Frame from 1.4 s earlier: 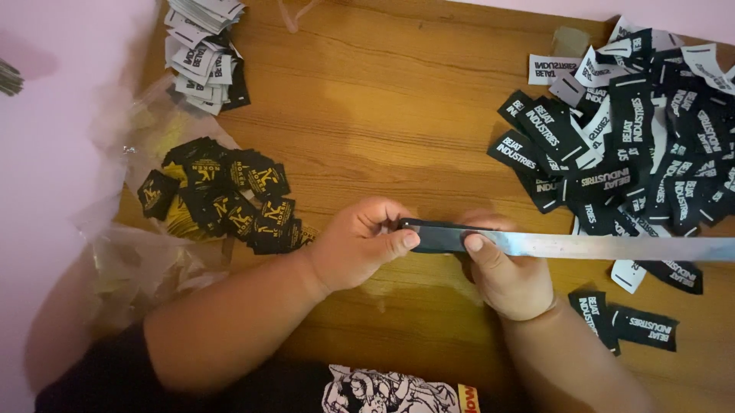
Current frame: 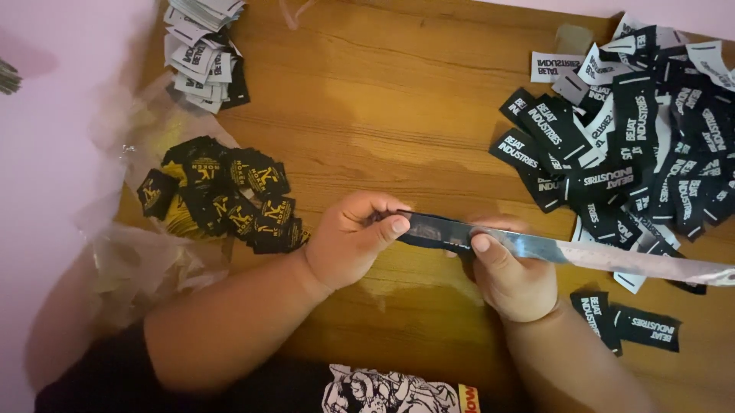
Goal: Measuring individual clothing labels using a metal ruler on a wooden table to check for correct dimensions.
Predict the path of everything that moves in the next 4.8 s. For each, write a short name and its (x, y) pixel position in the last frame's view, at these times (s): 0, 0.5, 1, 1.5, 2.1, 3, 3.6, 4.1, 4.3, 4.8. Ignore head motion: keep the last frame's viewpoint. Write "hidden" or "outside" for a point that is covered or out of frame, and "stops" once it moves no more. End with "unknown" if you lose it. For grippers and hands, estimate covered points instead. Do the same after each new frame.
long metal ruler: (568, 252) (563, 252) (565, 252) (567, 250) (561, 241) stops

